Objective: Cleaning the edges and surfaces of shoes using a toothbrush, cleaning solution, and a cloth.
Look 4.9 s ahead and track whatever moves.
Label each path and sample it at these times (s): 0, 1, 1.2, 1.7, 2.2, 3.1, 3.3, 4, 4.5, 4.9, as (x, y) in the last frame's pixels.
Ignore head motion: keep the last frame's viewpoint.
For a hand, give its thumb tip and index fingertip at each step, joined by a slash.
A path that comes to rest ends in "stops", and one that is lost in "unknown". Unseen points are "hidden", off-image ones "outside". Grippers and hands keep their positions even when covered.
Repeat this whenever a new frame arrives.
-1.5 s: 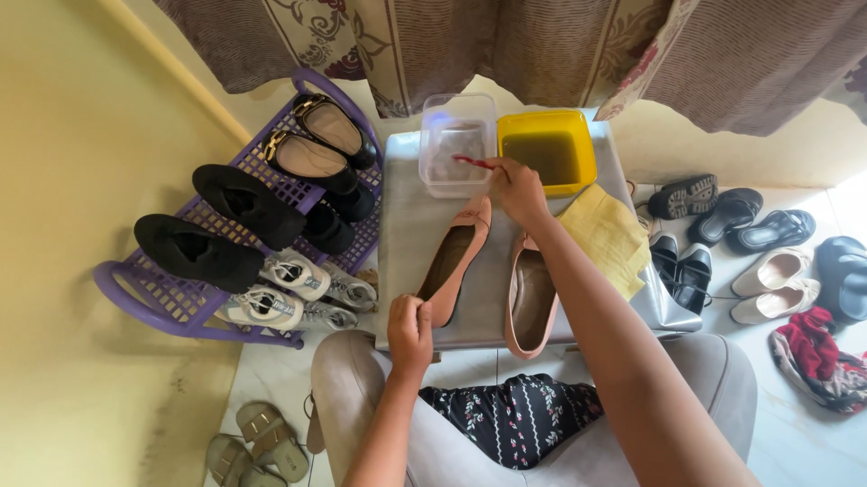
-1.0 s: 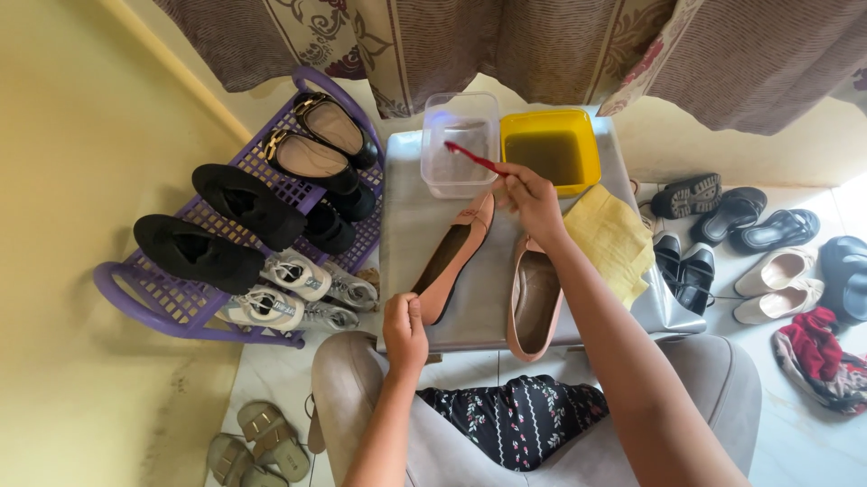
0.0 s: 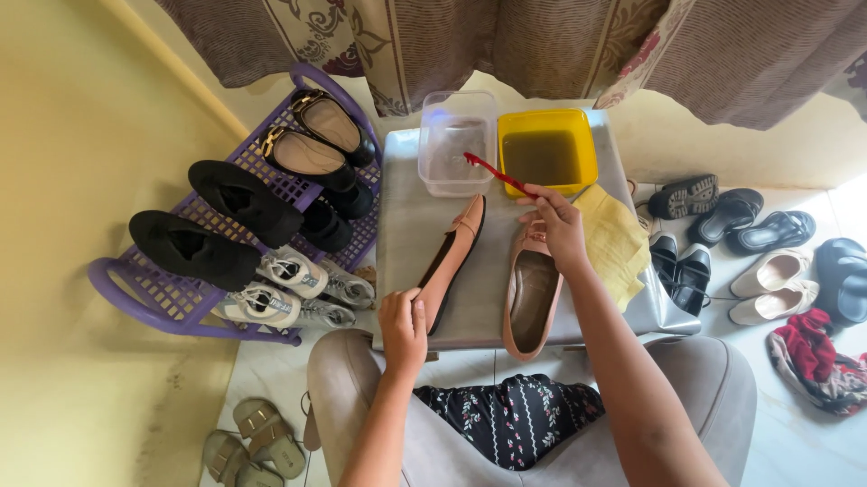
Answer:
red toothbrush: (509, 180) (518, 184) (512, 182) (513, 182) (518, 174) (530, 221) (535, 241) (515, 257) (506, 269) (505, 265)
left hand: (420, 297)/(422, 291) (451, 331)/(439, 295) (455, 325)/(441, 321) (447, 310)/(441, 309) (442, 307)/(437, 286) (440, 302)/(456, 288) (425, 299)/(440, 282) (442, 306)/(438, 276) (436, 307)/(430, 287) (437, 308)/(432, 290)
right hand: (543, 200)/(528, 186) (554, 203)/(541, 191) (554, 201)/(538, 190) (553, 201)/(537, 190) (555, 209)/(545, 188) (576, 244)/(566, 228) (586, 257)/(580, 246) (562, 268)/(547, 258) (548, 280)/(532, 270) (550, 279)/(534, 268)

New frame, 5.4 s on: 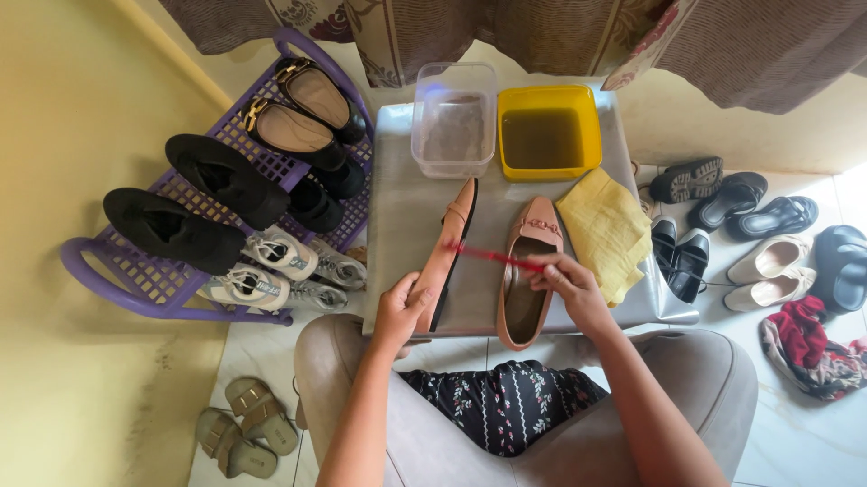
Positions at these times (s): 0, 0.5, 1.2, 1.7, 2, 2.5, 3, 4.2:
left hand: (432, 293)/(425, 275) (431, 291)/(428, 287) (430, 291)/(420, 302) (444, 299)/(424, 301) (428, 288)/(419, 296) (412, 279)/(416, 298) stops
right hand: (549, 265)/(533, 257) (545, 266)/(530, 258) (547, 270)/(535, 260) (546, 269)/(537, 260) (546, 263)/(539, 254) (534, 269)/(526, 256) (530, 270)/(522, 259) (537, 268)/(527, 257)

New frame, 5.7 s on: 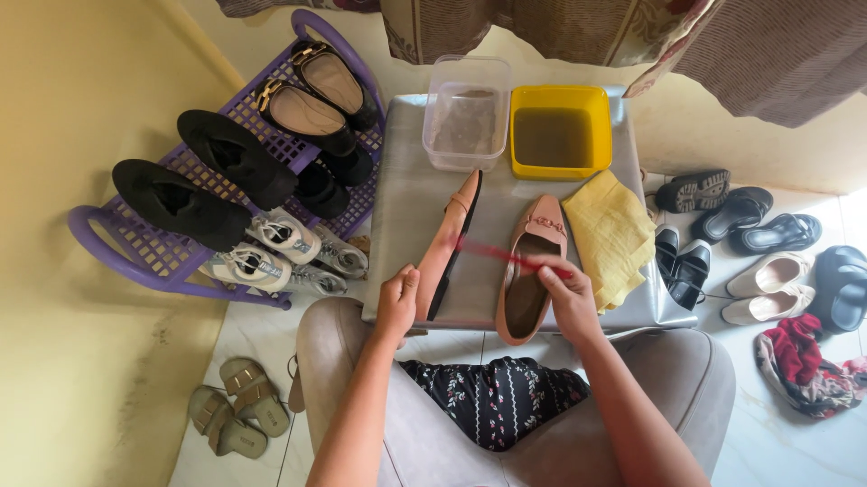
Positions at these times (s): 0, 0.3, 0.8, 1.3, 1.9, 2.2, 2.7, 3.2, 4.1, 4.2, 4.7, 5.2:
red toothbrush: (507, 257) (506, 245) (495, 266) (484, 291) (492, 267) (496, 287) (492, 287) (497, 279) (482, 294) (493, 263) (485, 285) (486, 282)
left hand: (413, 270)/(419, 290) (436, 283)/(422, 297) (407, 280)/(416, 298) (405, 277)/(412, 295) (403, 274)/(411, 295) (402, 274)/(413, 294) (402, 270)/(422, 287) (398, 266)/(420, 269) (398, 261)/(423, 294) (386, 263)/(420, 295) (396, 264)/(439, 278) (388, 267)/(439, 281)
right hand: (540, 269)/(530, 259) (540, 267)/(531, 254) (534, 273)/(523, 266) (519, 294)/(510, 289) (526, 279)/(516, 273) (524, 286)/(516, 284) (529, 287)/(520, 285) (531, 281)/(521, 279) (515, 293)/(506, 291) (522, 280)/(511, 273) (521, 286)/(512, 284) (523, 286)/(513, 283)

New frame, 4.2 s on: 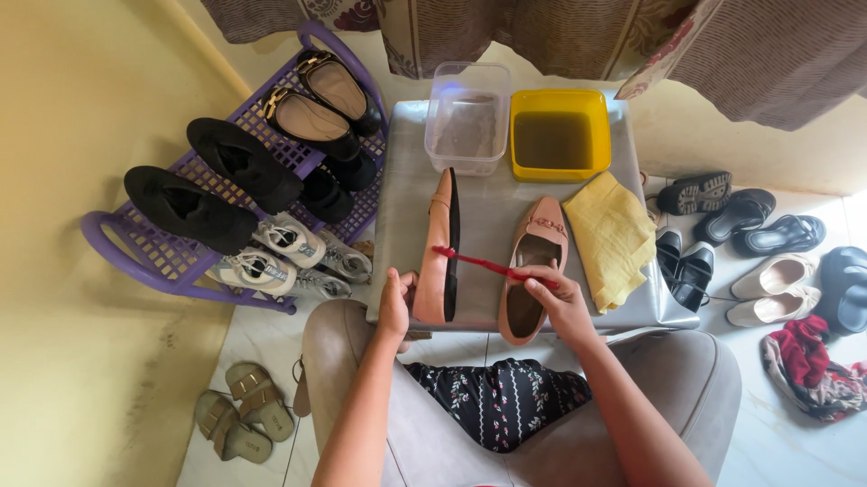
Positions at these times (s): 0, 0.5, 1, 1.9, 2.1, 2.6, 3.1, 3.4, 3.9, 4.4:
red toothbrush: (494, 266) (487, 288) (488, 285) (499, 264) (503, 267) (528, 238) (551, 233) (540, 247) (553, 238) (546, 250)
pink pointed loafer: (438, 248) (443, 245) (445, 246) (451, 247) (454, 245) (456, 247) (470, 262) stops
left hand: (389, 267)/(423, 299) (399, 268)/(441, 282) (392, 271)/(442, 285) (423, 285)/(436, 300) (449, 313)/(446, 296) (453, 326)/(454, 292) (433, 335)/(445, 299) stops
right hand: (524, 283)/(513, 276) (523, 289)/(514, 287) (525, 289)/(515, 286) (535, 276)/(525, 264) (537, 276)/(528, 267) (572, 260)/(564, 245) (594, 252)/(584, 240) (585, 258)/(579, 248) (593, 252)/(583, 240) (593, 256)/(581, 248)

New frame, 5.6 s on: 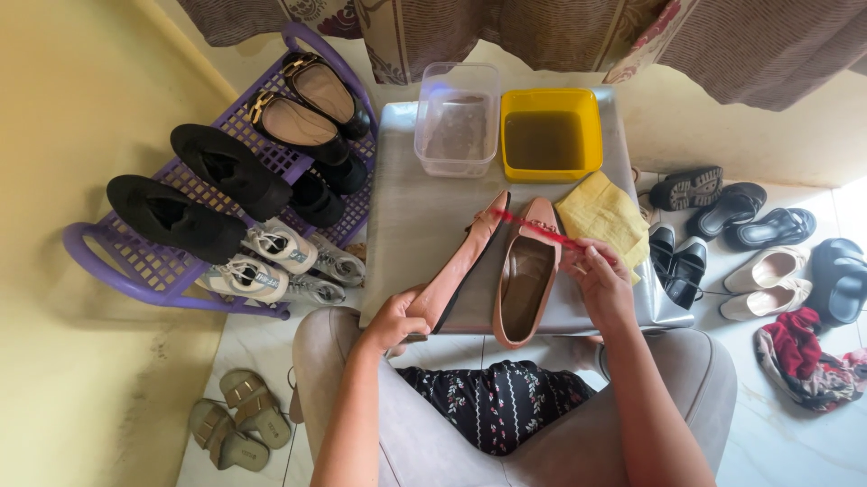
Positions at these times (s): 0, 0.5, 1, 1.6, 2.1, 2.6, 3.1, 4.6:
red toothbrush: (549, 234) (543, 233) (550, 226) (542, 230) (547, 241) (549, 241) (550, 242) (494, 266)
pink pointed loafer: (461, 265) (460, 266) (460, 264) (459, 264) (459, 263) (458, 263) (459, 262) (447, 250)
left hand: (426, 337)/(438, 304) (425, 335)/(437, 302) (425, 335)/(437, 299) (424, 337)/(436, 301) (425, 332)/(436, 297) (425, 331)/(435, 298) (424, 335)/(435, 303) (431, 309)/(422, 293)
right hand: (594, 249)/(581, 238) (586, 243)/(574, 233) (586, 243)/(577, 231) (585, 246)/(575, 236) (587, 247)/(577, 239) (593, 248)/(585, 242) (595, 250)/(587, 245) (535, 274)/(524, 266)

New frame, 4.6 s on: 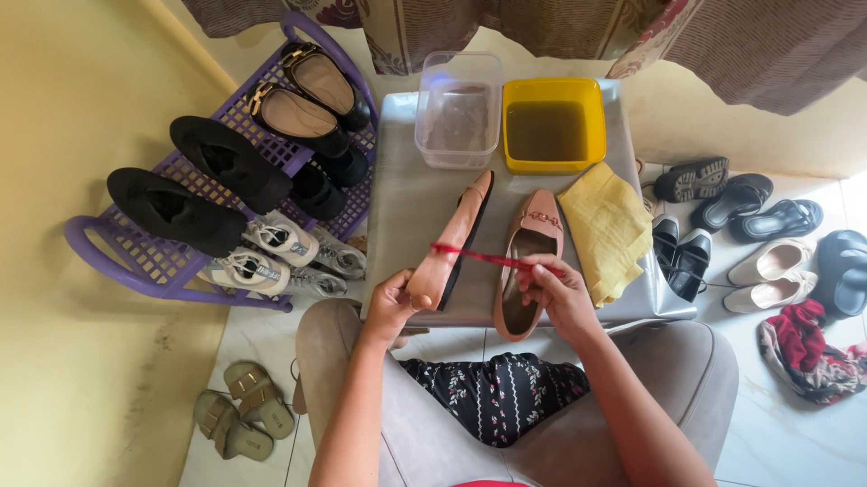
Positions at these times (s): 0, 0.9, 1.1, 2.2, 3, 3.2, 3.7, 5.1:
red toothbrush: (496, 260) (486, 276) (503, 250) (495, 256) (508, 247) (522, 233) (534, 227) (500, 257)
left hand: (432, 302)/(424, 287) (425, 288)/(414, 287) (427, 289)/(415, 290) (421, 286)/(413, 290) (414, 281)/(408, 289) (411, 278)/(407, 287) stops
right hand: (537, 268)/(526, 259) (518, 289)/(513, 276) (523, 275)/(517, 262) (520, 276)/(511, 265) (532, 273)/(526, 260) (554, 258)/(542, 238) (576, 247)/(561, 231) (539, 261)/(524, 253)

